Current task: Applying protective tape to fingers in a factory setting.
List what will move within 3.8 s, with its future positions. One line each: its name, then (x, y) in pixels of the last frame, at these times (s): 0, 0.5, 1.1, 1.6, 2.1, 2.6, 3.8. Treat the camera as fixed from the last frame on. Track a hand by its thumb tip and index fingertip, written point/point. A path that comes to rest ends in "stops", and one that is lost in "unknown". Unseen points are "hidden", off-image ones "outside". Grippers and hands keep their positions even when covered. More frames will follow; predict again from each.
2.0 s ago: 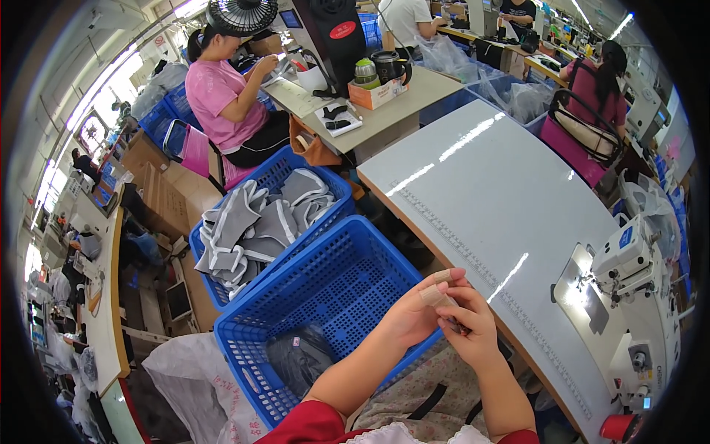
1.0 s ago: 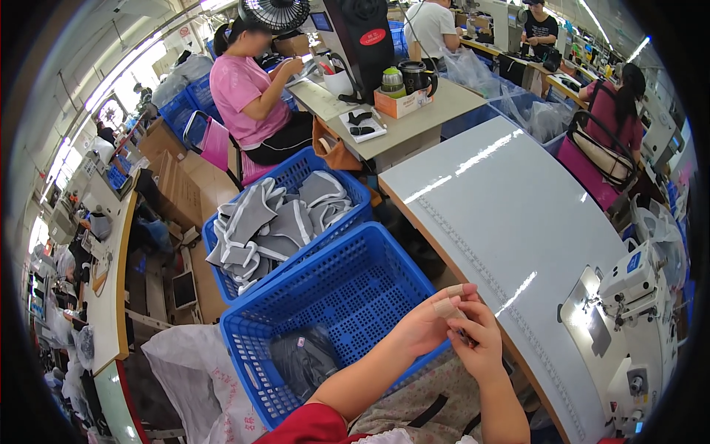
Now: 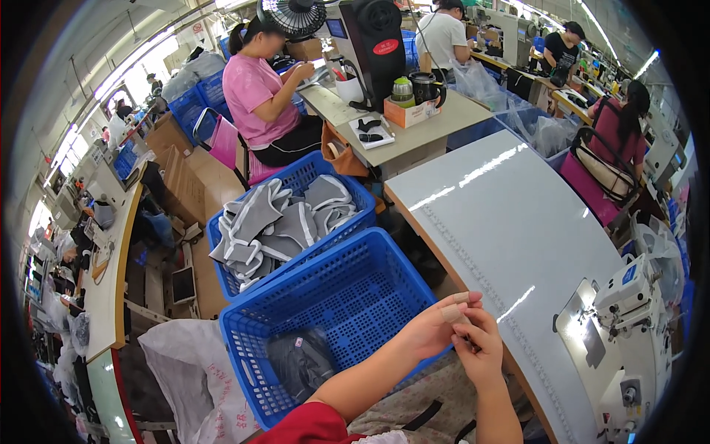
beige tape roll: (460, 321) (466, 321) (458, 300) (477, 333) (487, 328) (492, 357) (496, 335)
orange-handled thread snips: (470, 344) (471, 344) (509, 331) (506, 326) (519, 325) (519, 368) (499, 358)
left hand: (461, 303)/(477, 296) (462, 303)/(479, 301) (469, 312)/(465, 270) (479, 354)/(500, 290) (483, 346)/(504, 283) (485, 321)/(502, 283) (502, 306)/(513, 295)
right hand: (454, 340)/(455, 328) (459, 339)/(459, 326) (489, 330)/(495, 313) (478, 338)/(484, 310) (485, 337)/(491, 313) (476, 374)/(502, 340) (491, 351)/(513, 335)

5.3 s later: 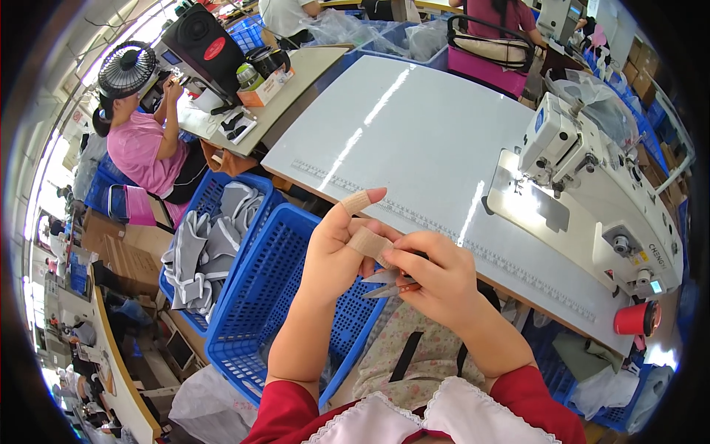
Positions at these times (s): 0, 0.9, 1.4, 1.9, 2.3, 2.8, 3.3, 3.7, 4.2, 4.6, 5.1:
beige tape roll: (389, 256) (399, 279) (410, 284) (414, 283) (414, 286) (417, 283) (417, 280) (422, 289) (400, 255) (375, 241) (399, 208)
orange-handled thread snips: (395, 283) (439, 254) (437, 258) (437, 260) (435, 264) (434, 273) (404, 263) (416, 257) (430, 240) (390, 219) (413, 187)
left hand: (376, 229)/(382, 195) (396, 253)/(411, 215) (413, 257)/(430, 226) (420, 261)/(436, 221) (418, 266)/(431, 228) (419, 265)/(432, 225) (413, 259)/(418, 209) (411, 264)/(430, 237) (386, 242)/(391, 214) (333, 233)/(345, 219) (296, 194)/(307, 191)
right hand: (398, 278)/(391, 255) (445, 277)/(443, 251) (442, 281)/(437, 258) (438, 284)/(437, 259) (436, 288)/(438, 262) (443, 296)/(444, 269) (402, 272)/(401, 243) (403, 278)/(397, 256) (402, 263)/(405, 241) (370, 237)/(372, 226) (390, 200)/(395, 194)

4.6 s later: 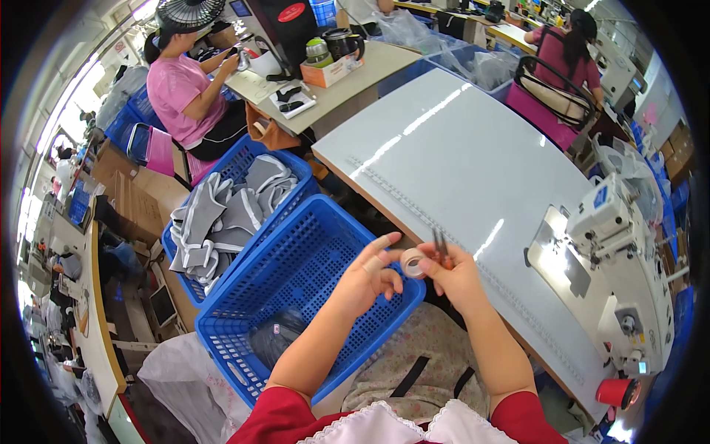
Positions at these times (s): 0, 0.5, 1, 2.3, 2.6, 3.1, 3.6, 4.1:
beige tape roll: (414, 263) (441, 235) (441, 236) (335, 208) hidden hidden hidden hidden
orange-handled thread snips: (442, 249) (467, 221) (461, 220) (420, 199) (450, 191) (451, 194) (444, 192) (533, 318)
small gray drawer: hidden hidden (330, 196) (331, 196) (343, 187) hidden hidden hidden
left hand: (381, 248)/(392, 234) (335, 188)/(346, 189) (308, 210)/(315, 206) (311, 211)/(318, 205) (334, 191)/(344, 187) (340, 199)/(350, 198) (361, 329)/(365, 326) (371, 354)/(362, 336)
right hand: (419, 262)/(420, 249) (442, 227)/(445, 221) (433, 227)/(438, 218) (412, 205)/(414, 192) (443, 201)/(443, 195) (441, 198)/(440, 197) (438, 199)/(438, 196) (523, 323)/(532, 307)

